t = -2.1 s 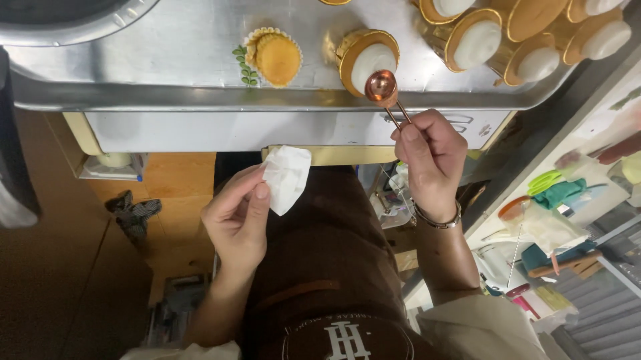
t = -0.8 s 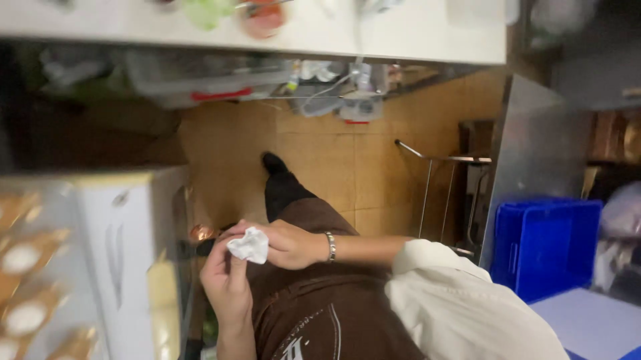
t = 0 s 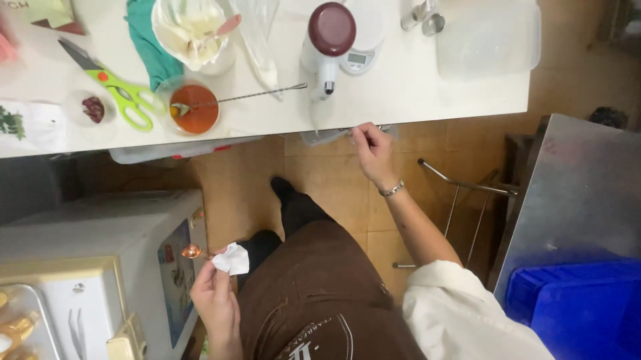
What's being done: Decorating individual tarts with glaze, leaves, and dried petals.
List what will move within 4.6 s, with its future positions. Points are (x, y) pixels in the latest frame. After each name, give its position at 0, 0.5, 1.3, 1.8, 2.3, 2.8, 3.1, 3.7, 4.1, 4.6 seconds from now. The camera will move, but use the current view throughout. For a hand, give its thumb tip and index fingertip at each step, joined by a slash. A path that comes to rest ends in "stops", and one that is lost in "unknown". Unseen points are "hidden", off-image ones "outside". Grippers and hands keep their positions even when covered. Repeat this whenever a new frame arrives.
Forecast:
copper measuring spoon: (199, 253) (194, 248) (206, 211) (196, 231) (108, 270) (81, 201) (96, 191) (57, 136) (56, 326) outside
crumpled white tissue: (232, 259) (227, 251) (239, 221) (227, 240) (144, 269) (119, 196) (132, 185) (96, 138) (92, 319) outside
left hand: (223, 264)/(224, 251) (219, 257)/(218, 245) (231, 224)/(230, 212) (220, 245)/(220, 232) (137, 276)/(137, 264) (111, 207)/(109, 197) (122, 191)/(123, 185) (82, 145)/(95, 132) (91, 326)/(85, 313) outside
right hand: (357, 128)/(354, 134) (356, 114)/(353, 125) (462, 348)/(463, 332) outside (411, 168)/(365, 183) outside outside outside/(103, 5) (88, 316)/(78, 308) outside

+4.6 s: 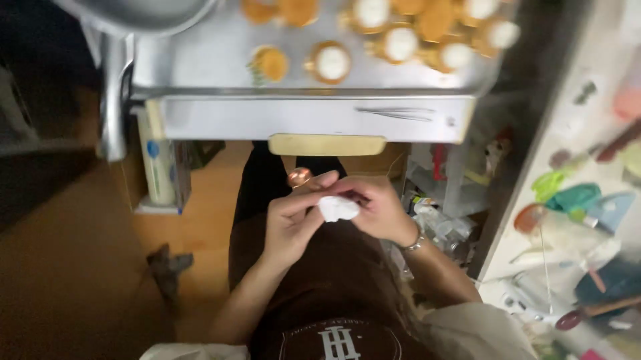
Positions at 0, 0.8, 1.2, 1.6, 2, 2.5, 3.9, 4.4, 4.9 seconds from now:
copper measuring spoon: (306, 181) (362, 98) (359, 93) (360, 93) (358, 92) (359, 91) (281, 141) hidden hidden
crumpled white tissue: (339, 208) (303, 188) (298, 188) (296, 188) (295, 190) (295, 189) (254, 168) (256, 189) (248, 170)
left hand: (328, 209)/(336, 194) (297, 189)/(301, 179) (293, 189)/(297, 179) (291, 189)/(296, 180) (290, 191)/(295, 182) (290, 191)/(294, 180) (250, 174)/(242, 167) (253, 193)/(249, 186) (246, 174)/(247, 154)
right hand: (334, 203)/(333, 192) (376, 123)/(376, 128) (372, 118)/(372, 124) (373, 117)/(374, 122) (372, 117)/(371, 121) (372, 116)/(373, 121) (328, 151)/(323, 148) unknown

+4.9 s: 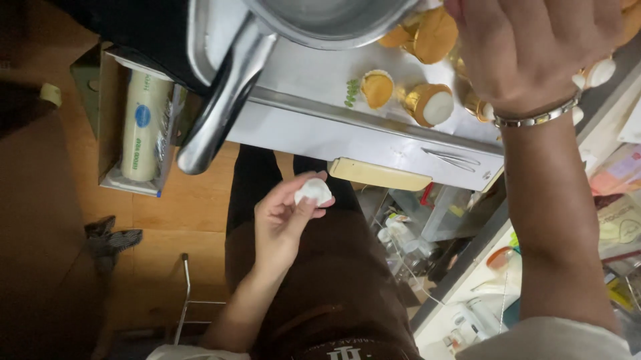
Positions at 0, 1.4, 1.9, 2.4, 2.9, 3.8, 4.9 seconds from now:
copper measuring spoon: hidden (427, 134) (429, 131) (431, 129) (441, 125) (385, 209) hidden
crumpled white tissue: (314, 192) (352, 176) (352, 176) (353, 176) (352, 177) (381, 193) (303, 185)
left hand: (311, 196)/(314, 174) (343, 180)/(349, 165) (345, 179)/(350, 165) (345, 177)/(351, 163) (344, 179)/(351, 165) (372, 194)/(376, 178) (291, 194)/(300, 172)
right hand: outside (450, 162)/(437, 169) (451, 159)/(437, 165) (452, 157)/(444, 160) (460, 159)/(462, 154) (413, 204)/(404, 199) unknown

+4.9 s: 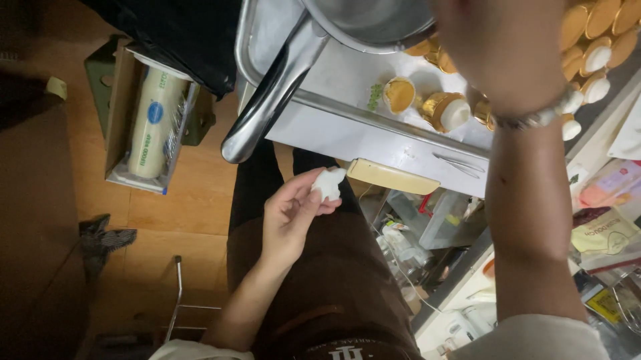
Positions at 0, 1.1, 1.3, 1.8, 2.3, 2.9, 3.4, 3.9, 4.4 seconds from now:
copper measuring spoon: hidden (402, 166) (476, 160) (450, 136) (446, 135) (439, 138) (432, 190) (382, 197) (464, 140)
crumpled white tissue: (329, 184) (368, 165) (341, 176) (352, 182) (352, 181) (350, 181) (383, 179) (365, 187) (349, 182)
left hand: (318, 192)/(325, 172) (358, 168)/(363, 148) (336, 181)/(338, 163) (344, 187)/(345, 169) (346, 184)/(346, 167) (344, 184)/(344, 167) (374, 183)/(368, 160) (362, 193)/(366, 176) (343, 190)/(345, 169)

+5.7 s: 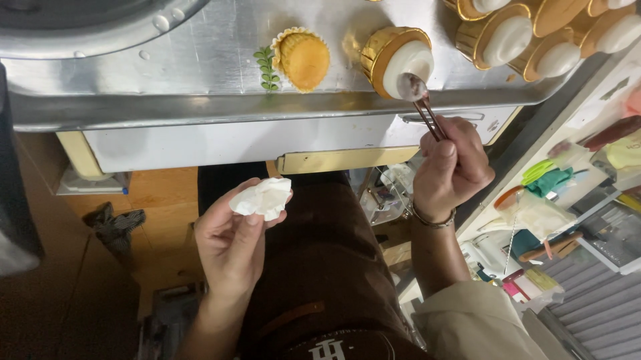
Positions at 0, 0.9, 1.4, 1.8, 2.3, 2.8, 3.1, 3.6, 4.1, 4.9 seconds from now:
copper measuring spoon: (421, 102) (329, 233) (451, 120) (449, 75) (446, 66) (447, 74) (445, 76) (463, 82) stops
crumpled white tissue: (262, 198) (245, 200) (196, 56) (176, 19) (158, 8) (187, 53) stops
left hand: (256, 214)/(256, 181) (247, 214)/(232, 190) (175, 72)/(183, 48) (191, 52)/(174, 38) (183, 59)/(177, 37) (200, 139)/(193, 123) (249, 253)/(248, 254) (429, 228)/(423, 223) (498, 223)/(498, 219) (491, 201)/(490, 201)
right hand: (444, 144)/(439, 120) (362, 234)/(350, 226) (458, 150)/(467, 128) (456, 107)/(470, 82) (453, 96)/(473, 73) (461, 97)/(470, 86) (462, 98)/(467, 88) (465, 188)/(470, 185) (494, 244)/(487, 241) (520, 251)/(521, 248)

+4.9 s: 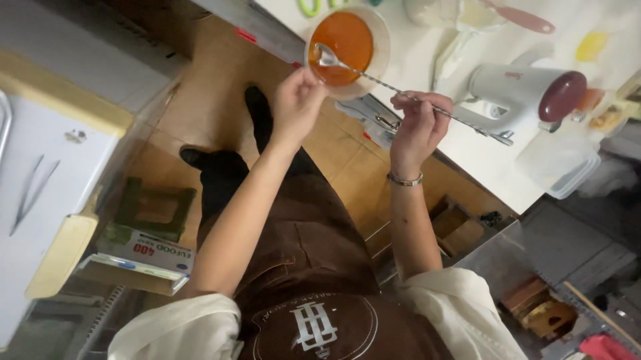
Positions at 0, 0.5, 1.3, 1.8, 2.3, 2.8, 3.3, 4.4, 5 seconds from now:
clear plastic tub of orange glaze: (347, 52) (139, 194) (60, 280) (58, 285) (56, 287) (57, 287) (58, 284) (28, 289) (29, 289)
long twisted bar spoon: (411, 97) (258, 156) (8, 193) outside outside outside outside (45, 192) (24, 273)
left hand: (324, 87)/(317, 92) (130, 251)/(91, 208) (35, 341)/(42, 296) (27, 346)/(42, 299) (26, 348)/(39, 302) (30, 347)/(39, 304) (33, 345)/(41, 304) outside/(10, 309) (12, 354)/(8, 319)
right hand: (429, 102)/(425, 98) (286, 148)/(280, 148) outside outside outside (6, 304)/(9, 230) outside (17, 194)/(13, 202) outside

